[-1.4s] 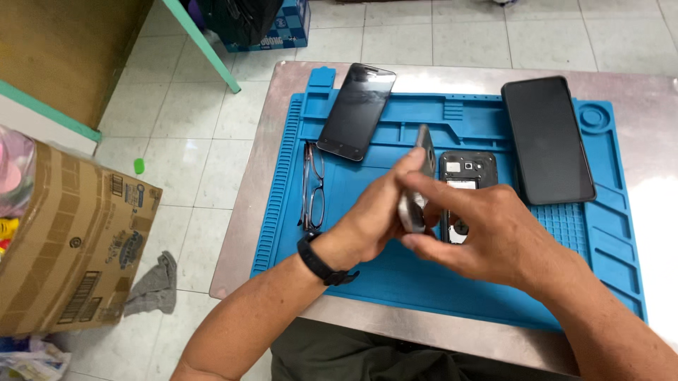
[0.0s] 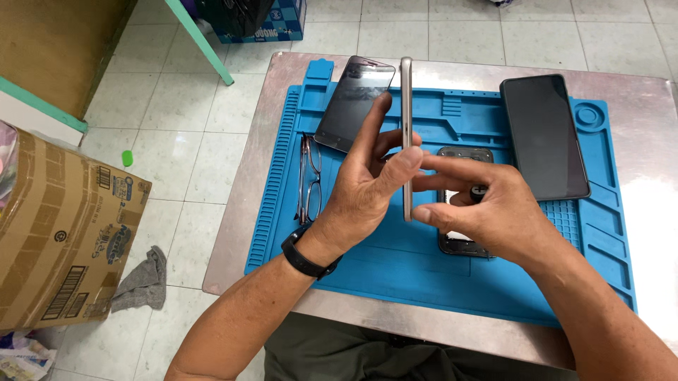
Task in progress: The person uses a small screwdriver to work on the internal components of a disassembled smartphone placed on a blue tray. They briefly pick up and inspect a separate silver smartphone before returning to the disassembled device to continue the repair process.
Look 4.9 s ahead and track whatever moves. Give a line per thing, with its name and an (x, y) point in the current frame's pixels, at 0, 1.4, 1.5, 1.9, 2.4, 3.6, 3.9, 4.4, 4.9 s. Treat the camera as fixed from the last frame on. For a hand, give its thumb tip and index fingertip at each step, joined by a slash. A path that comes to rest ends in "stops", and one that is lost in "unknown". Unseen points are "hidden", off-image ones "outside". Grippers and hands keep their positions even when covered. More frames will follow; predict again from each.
silver smartphone: (407, 139) (417, 134) (417, 134) (411, 146) (423, 133) (439, 196) (439, 196) (464, 223) (404, 159)
small black screwdriver: (478, 194) (472, 193) (470, 193) (482, 195) (534, 193) (518, 193) (513, 196) hidden hidden
left hand: (409, 153)/(388, 96) (413, 155)/(409, 99) (414, 156)/(407, 100) (412, 155)/(420, 116) (369, 115)/(392, 123) (471, 208)/(447, 137) (473, 211)/(451, 140) (469, 208)/(469, 157) (390, 132)/(375, 91)
right hand: (416, 211)/(410, 155) (412, 212)/(421, 129) (413, 209)/(418, 127) (422, 225)/(425, 143) (471, 160)/(474, 153) (469, 169)/(458, 119) (476, 166)/(458, 122) (467, 161)/(451, 140) (401, 218)/(412, 197)

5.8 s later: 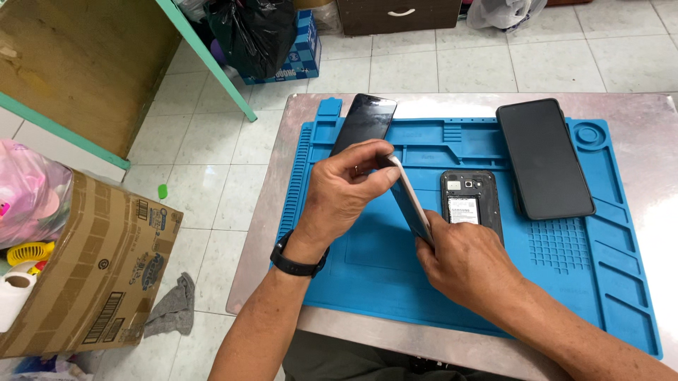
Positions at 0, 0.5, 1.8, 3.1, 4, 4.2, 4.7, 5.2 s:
silver smartphone: (409, 200) (413, 197) (410, 200) (416, 196) (450, 176) (452, 173) (453, 185) (453, 206)
small black screwdriver: hidden hidden hidden hidden (524, 208) (522, 218) (519, 240) (516, 259)
left hand: (395, 173)/(395, 151) (400, 179)/(393, 139) (397, 165)/(406, 141) (407, 176)/(407, 128) (443, 213)/(428, 164) (445, 213)/(430, 162) (442, 187)/(433, 144) (441, 151)/(443, 132)
right hand: (423, 241)/(428, 235) (426, 237)/(424, 220) (421, 238)/(422, 220) (425, 243)/(423, 254) (535, 135)/(443, 170) (441, 200)/(435, 166) (450, 199)/(443, 162) (446, 208)/(421, 189)

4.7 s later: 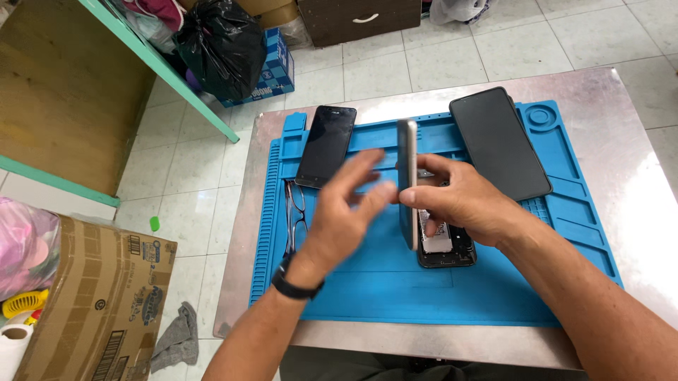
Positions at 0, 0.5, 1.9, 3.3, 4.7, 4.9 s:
silver smartphone: (408, 184) (410, 204) (387, 221) (440, 182) (443, 192) (438, 195)
small black screwdriver: (471, 229) (475, 247) hidden hidden hidden hidden
left hand: (390, 189)/(381, 149) (389, 154)/(391, 135) (386, 169)/(392, 160) (468, 228)/(421, 144) (473, 220)/(441, 138) (474, 211)/(421, 134)
right hand: (403, 198)/(398, 163) (398, 208)/(383, 191) (395, 221)/(395, 191) (421, 187)/(418, 150) (411, 200)/(412, 180) (406, 207)/(413, 204)

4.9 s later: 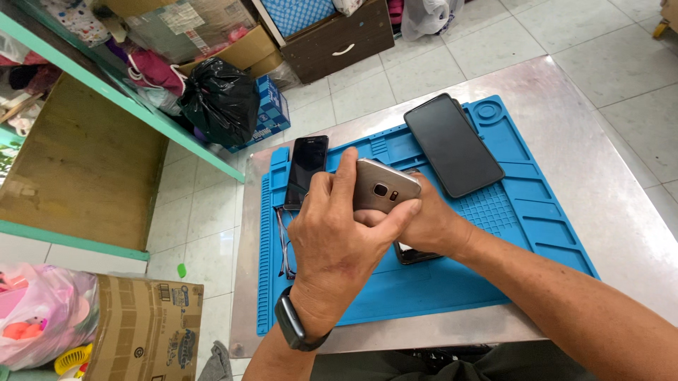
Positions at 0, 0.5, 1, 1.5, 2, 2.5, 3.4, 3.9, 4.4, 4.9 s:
silver smartphone: (381, 197) (376, 213) (376, 208) (379, 186) (374, 190) (408, 175) (413, 182) (410, 173) (366, 181) (345, 215)
small black screwdriver: hidden hidden hidden hidden hidden (437, 209) (452, 214) (440, 208) hidden hidden
left hand: (413, 205)/(350, 150) (396, 199)/(342, 153) (394, 193)/(350, 154) (390, 197)/(365, 144) (370, 206)/(340, 156) (387, 214)/(386, 176) (401, 225)/(398, 190) (393, 215)/(377, 178) (320, 194)/(322, 192) (340, 208)/(343, 200)
right hand: (360, 211)/(368, 208) (367, 208)/(375, 207) (363, 209)/(372, 211) (363, 194)/(355, 160) (361, 199)/(350, 171) (401, 153)/(410, 157) (404, 167)/(409, 168) (405, 151)/(422, 156) (402, 188)/(392, 171) (362, 224)/(364, 221)

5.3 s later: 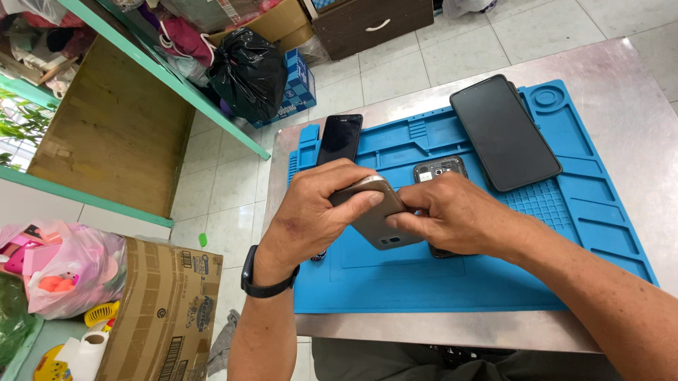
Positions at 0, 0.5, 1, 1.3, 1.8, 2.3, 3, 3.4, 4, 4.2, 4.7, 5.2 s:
silver smartphone: (378, 213) (382, 212) (383, 169) (389, 171) (391, 174) (397, 168) (392, 167) (392, 172) (420, 151) (421, 146) (421, 143) (420, 151)
left hand: (378, 193)/(381, 184) (378, 177)/(377, 151) (401, 181)/(359, 127) (406, 189)/(367, 129) (378, 171)/(382, 152) (412, 181)/(387, 137) (420, 186)/(391, 132) (380, 129)/(369, 109) (459, 219)/(424, 127) (461, 209)/(426, 122) (460, 196)/(426, 115) (458, 194)/(438, 119)
right hand: (395, 223)/(408, 226) (388, 212)/(410, 234) (394, 186)/(406, 219) (398, 188)/(398, 183) (399, 185)/(397, 176) (405, 187)/(405, 178) (403, 193)/(407, 194) (397, 195)/(377, 169) (425, 137)/(408, 173) (429, 134)/(416, 175) (424, 133)/(405, 152) (420, 136)/(422, 169)

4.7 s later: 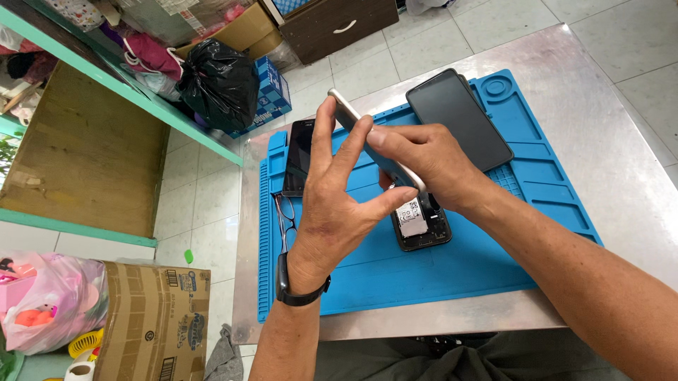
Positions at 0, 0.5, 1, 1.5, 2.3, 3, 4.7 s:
silver smartphone: (377, 143) (377, 151) (382, 157) (404, 170) (308, 159) stops
small black screwdriver: hidden hidden hidden (455, 197) (413, 171) (410, 171) hidden
left hand: (411, 192)/(368, 117) (410, 190)/(382, 119) (410, 192)/(383, 127) (344, 182)/(314, 194) (378, 188)/(358, 168) (422, 261)/(383, 218) unknown
right hand: (369, 134)/(357, 154) (367, 137)/(374, 169) (367, 137)/(365, 166) (395, 125)/(380, 145) (401, 126)/(399, 99) (403, 131)/(404, 116) (419, 162)/(403, 120)

